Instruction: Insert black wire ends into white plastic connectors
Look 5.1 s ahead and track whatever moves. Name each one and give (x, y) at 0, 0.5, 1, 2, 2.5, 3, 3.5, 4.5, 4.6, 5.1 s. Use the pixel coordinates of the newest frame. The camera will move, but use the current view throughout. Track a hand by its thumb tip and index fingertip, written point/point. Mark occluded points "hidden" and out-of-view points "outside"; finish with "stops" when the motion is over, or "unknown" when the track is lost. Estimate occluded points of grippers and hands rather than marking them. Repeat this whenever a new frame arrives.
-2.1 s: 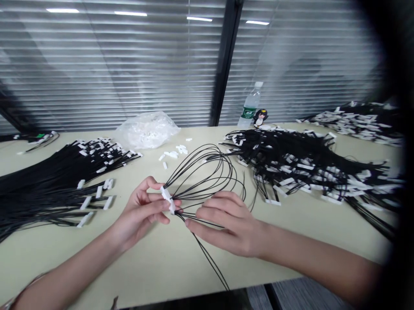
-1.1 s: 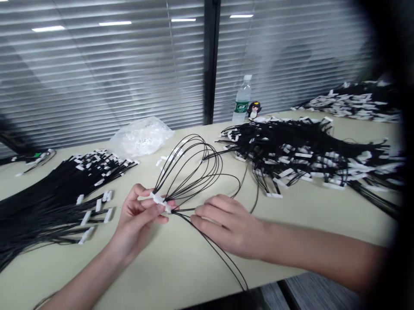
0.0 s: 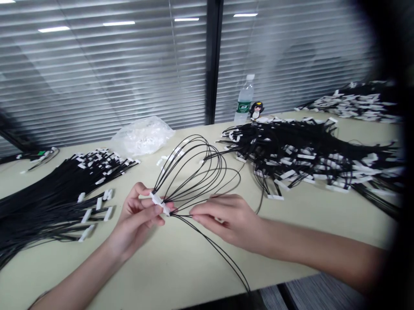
black wire harness with two white connectors: (189, 177) (178, 173) (179, 175) (201, 186) (204, 189) (198, 183) (193, 178) (192, 179) (192, 178) (196, 186)
left hand: (162, 207)/(149, 196) (161, 191)/(152, 183) (161, 193)/(152, 186) (180, 217)/(164, 206) (181, 219)/(169, 206) (174, 210)/(160, 200) (167, 203)/(154, 194) (169, 199)/(157, 190) (170, 200)/(158, 192) (175, 206)/(163, 198)
right hand: (199, 216)/(195, 216) (209, 180)/(208, 180) (251, 135)/(250, 132) (203, 208)/(200, 212) (201, 214)/(199, 218) (203, 215)/(196, 207) (200, 225)/(201, 222) (251, 132)/(246, 132) (254, 133)/(254, 132) (213, 197)/(210, 196)

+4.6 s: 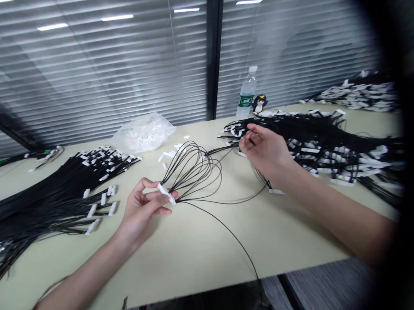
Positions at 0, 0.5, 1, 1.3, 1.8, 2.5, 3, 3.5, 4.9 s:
black wire harness with two white connectors: (192, 173) (196, 181) (198, 182) (198, 182) (199, 183) (202, 189) (188, 171) (185, 167) (183, 164)
left hand: (170, 195)/(159, 188) (176, 201)/(164, 194) (177, 210)/(164, 199) (176, 210)/(164, 199) (177, 210)/(165, 199) (182, 217)/(171, 206) (158, 193)/(150, 184) (157, 193)/(149, 182) (150, 189)/(141, 178)
right hand: (255, 127)/(255, 126) (212, 191)/(209, 191) (212, 195)/(209, 199) (211, 195)/(207, 199) (210, 199)/(206, 200) (202, 210)/(201, 212) (207, 209)/(199, 204) (208, 199)/(199, 195) (223, 246)/(198, 257)

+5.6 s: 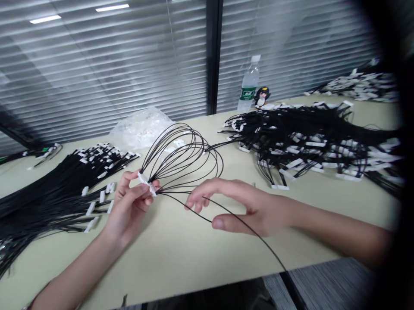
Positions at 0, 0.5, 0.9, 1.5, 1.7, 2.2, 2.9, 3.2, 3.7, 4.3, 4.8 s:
black wire harness with two white connectors: (181, 161) (177, 158) (174, 159) (162, 156) (173, 159) (187, 173) (197, 180) (199, 182) (200, 188) (188, 171) (164, 159)
left hand: (148, 185)/(138, 175) (147, 184)/(138, 173) (144, 183)/(135, 173) (143, 180)/(135, 172) (147, 182)/(138, 174) (164, 193)/(153, 185) (175, 212)/(159, 201) (176, 213)/(163, 201) (177, 215)/(168, 202) (161, 194)/(152, 184) (148, 181)/(137, 178)
right hand: (214, 225)/(189, 202) (208, 224)/(180, 225) (212, 175)/(212, 158) (227, 179)/(212, 175) (246, 124)/(236, 124) (221, 161)/(219, 154) (204, 203)/(201, 205) (205, 204)/(202, 207) (204, 207)/(201, 210) (203, 214)/(188, 216) (234, 133)/(226, 134)

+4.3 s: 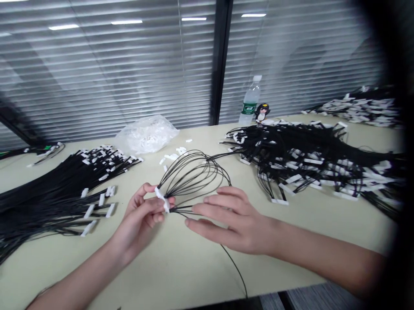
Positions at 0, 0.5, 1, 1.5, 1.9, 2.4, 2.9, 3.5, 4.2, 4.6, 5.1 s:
black wire harness with two white connectors: (192, 179) (169, 166) (184, 178) (190, 190) (191, 190) (193, 194) (200, 202) (204, 198) (207, 205) stops
left hand: (165, 200)/(156, 190) (152, 187)/(141, 183) (166, 197)/(151, 193) (176, 210)/(157, 203) (177, 212)/(158, 204) (179, 217)/(162, 210) (185, 226)/(172, 213) (186, 225)/(173, 212) (183, 226)/(176, 213) (184, 228)/(175, 215) (184, 225)/(177, 211)
right hand: (206, 224)/(192, 224) (238, 146)/(230, 146) (232, 153)/(229, 147) (203, 201)/(200, 204) (203, 204)/(198, 206) (200, 210)/(197, 213) (200, 220)/(196, 221) (201, 222)/(197, 223) (197, 224)/(196, 225) (198, 223)/(196, 227) (197, 226)/(198, 230)

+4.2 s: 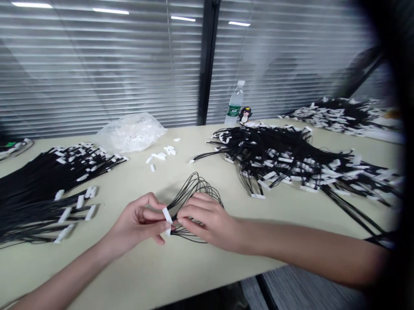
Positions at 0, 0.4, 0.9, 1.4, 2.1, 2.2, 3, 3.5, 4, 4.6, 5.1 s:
left hand: (169, 222)/(161, 210) (169, 224)/(161, 212) (169, 221)/(162, 208) (170, 218)/(163, 207) (172, 215)/(166, 211) (170, 216)/(166, 211) (171, 218)/(165, 212) (171, 222)/(165, 216) (169, 223)/(169, 224) (169, 219)/(168, 219) (170, 219)/(170, 217)
right hand: (182, 220)/(181, 221) (183, 218)/(181, 222) (181, 221)/(182, 225) (181, 220)/(182, 225) (181, 211)/(181, 214) (184, 205)/(183, 209) (181, 215)/(179, 217) (182, 215)/(180, 217) (183, 215)/(183, 220) (181, 214)/(181, 218) (179, 213)/(180, 216)

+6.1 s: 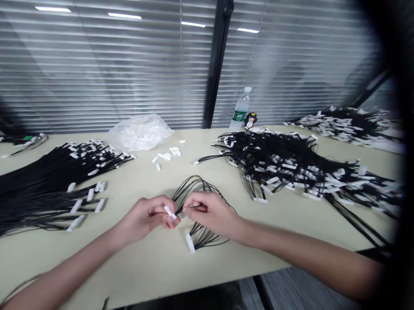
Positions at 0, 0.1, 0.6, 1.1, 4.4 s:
black wire harness with two white connectors: (199, 206) (198, 206) (201, 206) (190, 194) hidden
left hand: (172, 215)/(173, 215) (172, 215)/(173, 216) (172, 216)/(174, 218) (166, 206)/(163, 203) unknown
right hand: (188, 210)/(187, 215) (189, 212)/(186, 216) (187, 216)/(185, 221) (187, 207)/(185, 178) (176, 300)/(143, 288)

